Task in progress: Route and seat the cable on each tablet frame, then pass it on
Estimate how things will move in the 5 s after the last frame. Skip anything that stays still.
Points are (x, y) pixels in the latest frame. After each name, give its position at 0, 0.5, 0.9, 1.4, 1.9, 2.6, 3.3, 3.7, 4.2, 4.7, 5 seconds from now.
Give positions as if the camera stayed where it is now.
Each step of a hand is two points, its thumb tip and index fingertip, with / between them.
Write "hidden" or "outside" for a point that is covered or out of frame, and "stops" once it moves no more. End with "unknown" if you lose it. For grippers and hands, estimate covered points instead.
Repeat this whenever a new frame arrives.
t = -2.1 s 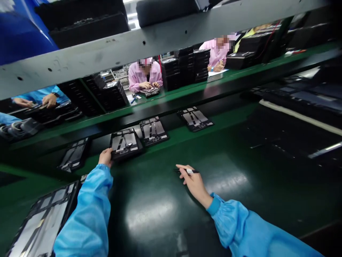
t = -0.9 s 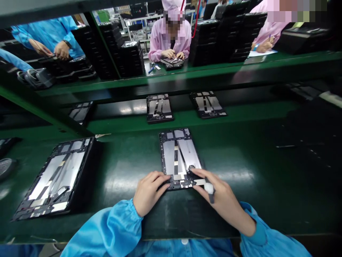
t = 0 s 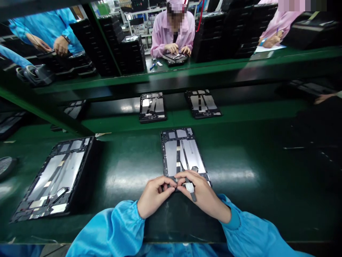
black tweezers with white tag: (189, 186) (188, 188) (185, 192) (185, 190) (200, 195) (199, 196) (203, 200) (198, 198) (188, 166) stops
left hand: (174, 187)/(176, 186) (173, 189)/(173, 190) (169, 193)/(173, 190) (164, 194)/(176, 188) (167, 194)/(175, 188) (165, 196)/(173, 190) (178, 225)/(186, 221) (178, 224)/(187, 222) (167, 195)/(172, 191) stops
right hand: (179, 184)/(175, 180) (179, 186)/(174, 182) (181, 186)/(170, 182) (181, 184)/(172, 180) (186, 192)/(183, 190) (186, 194)/(181, 192) (190, 203)/(193, 206) (186, 201)/(190, 207) (176, 173)/(181, 173) stops

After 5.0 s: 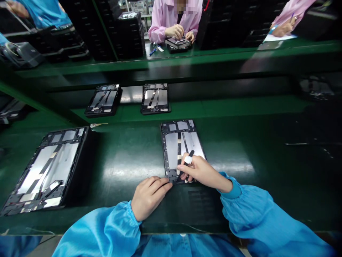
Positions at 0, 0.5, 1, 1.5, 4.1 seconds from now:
black tweezers with white tag: (188, 161) (188, 160) (201, 165) (200, 165) (268, 253)
open tablet frame with cables: (182, 151) (183, 150) (183, 150) (184, 149) (140, 96)
open tablet frame with cables: (156, 99) (156, 99) (156, 99) (156, 99) (180, 150)
left hand: (166, 189)/(172, 184) (164, 189)/(174, 183) (165, 187)/(174, 182) (165, 187)/(176, 181) (154, 163)/(152, 153)
right hand: (176, 167)/(180, 168) (178, 166)/(182, 168) (188, 167)/(192, 172) (189, 166)/(192, 172) (222, 236)/(212, 225)

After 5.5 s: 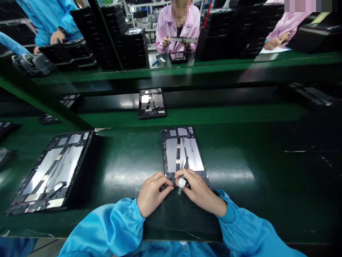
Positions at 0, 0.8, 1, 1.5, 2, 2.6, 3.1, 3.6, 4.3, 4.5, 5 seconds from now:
black tweezers with white tag: (182, 182) (182, 184) (198, 186) (198, 188) (205, 187) (195, 195) (203, 201) (205, 186) (185, 163) stops
left hand: (171, 186)/(172, 187) (163, 190)/(174, 185) (164, 191)/(173, 184) (162, 191)/(173, 184) (161, 190)/(173, 184) (163, 189)/(171, 184) (177, 226)/(185, 224) (175, 216)/(184, 214) (166, 190)/(170, 186) stops
right hand: (183, 183)/(176, 182) (181, 182)/(174, 180) (185, 182)/(181, 183) (186, 184)/(180, 182) (193, 183)/(188, 184) (184, 192)/(179, 190) (191, 204)/(194, 208) (190, 188)/(194, 193) (172, 169)/(179, 171) stops

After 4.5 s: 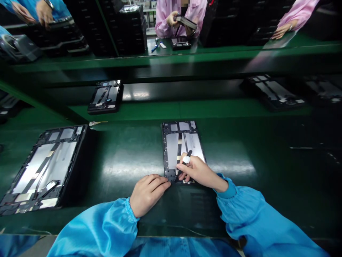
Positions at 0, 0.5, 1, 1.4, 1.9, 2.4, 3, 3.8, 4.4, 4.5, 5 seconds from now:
black tweezers with white tag: (186, 160) (186, 160) (199, 165) (198, 165) (200, 164) (216, 158) (209, 159) (207, 163) (206, 169) (209, 168) (184, 179)
open tablet frame with cables: (182, 151) (183, 151) (183, 150) (184, 150) (185, 150) (182, 113) (146, 92) stops
open tablet frame with cables: (44, 167) (44, 167) (44, 167) (44, 167) (44, 167) (44, 167) (44, 167) (130, 156) (177, 150) (180, 150) (184, 151)
left hand: (166, 187)/(171, 183) (164, 188)/(173, 183) (164, 186)/(173, 182) (164, 186)/(175, 181) (167, 186)/(177, 180) (177, 137)/(180, 130) (86, 163)/(85, 152) unknown
right hand: (173, 166)/(180, 168) (174, 166)/(179, 168) (187, 168)/(190, 173) (186, 167)/(190, 172) (188, 166)/(192, 171) (205, 153)/(197, 153) (200, 156)/(192, 154) (199, 157)/(191, 148) (197, 178)/(199, 153) (200, 178)/(202, 154) (180, 179)/(173, 171)

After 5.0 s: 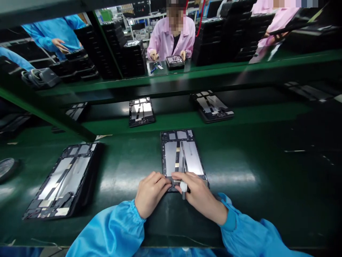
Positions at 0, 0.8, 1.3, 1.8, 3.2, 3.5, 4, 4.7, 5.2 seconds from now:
black tweezers with white tag: (183, 186) (182, 189) (199, 195) (203, 193) (211, 189) (185, 166) (184, 167) (192, 168) (195, 171)
left hand: (171, 185)/(171, 184) (162, 195)/(171, 190) (164, 194)/(172, 188) (164, 194)/(172, 188) (178, 228)/(187, 223) (164, 196)/(168, 190) (164, 196)/(169, 191) (161, 195)/(171, 190) (161, 195)/(171, 190)
right hand: (180, 186)/(172, 178) (184, 190)/(168, 178) (188, 190)/(179, 184) (191, 189)/(189, 191) (194, 192)/(197, 198) (172, 174)/(178, 176) (171, 175)/(177, 177) (179, 172)/(182, 177) (183, 174)/(186, 179)

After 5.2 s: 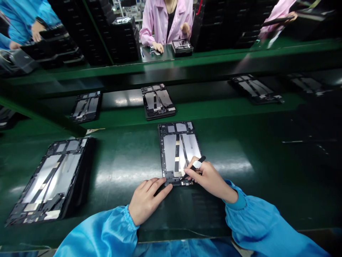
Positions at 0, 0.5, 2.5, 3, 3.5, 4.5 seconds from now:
black tweezers with white tag: (196, 165) (195, 165) (201, 154) (199, 152) (208, 150) (222, 171)
open tablet frame with cables: (180, 153) (181, 152) (204, 71) stops
open tablet frame with cables: (158, 101) (158, 101) (134, 105) (130, 107) (188, 157) (204, 165)
left hand: (161, 191)/(170, 185) (161, 190)/(172, 183) (124, 108)/(119, 107) (118, 104)/(115, 107) (160, 149)/(158, 137) (169, 188)/(165, 170)
right hand: (184, 169)/(186, 174) (184, 169)/(187, 174) (192, 150)/(183, 147) (195, 147)/(184, 142) (199, 149)/(201, 136) (210, 185)/(207, 157)

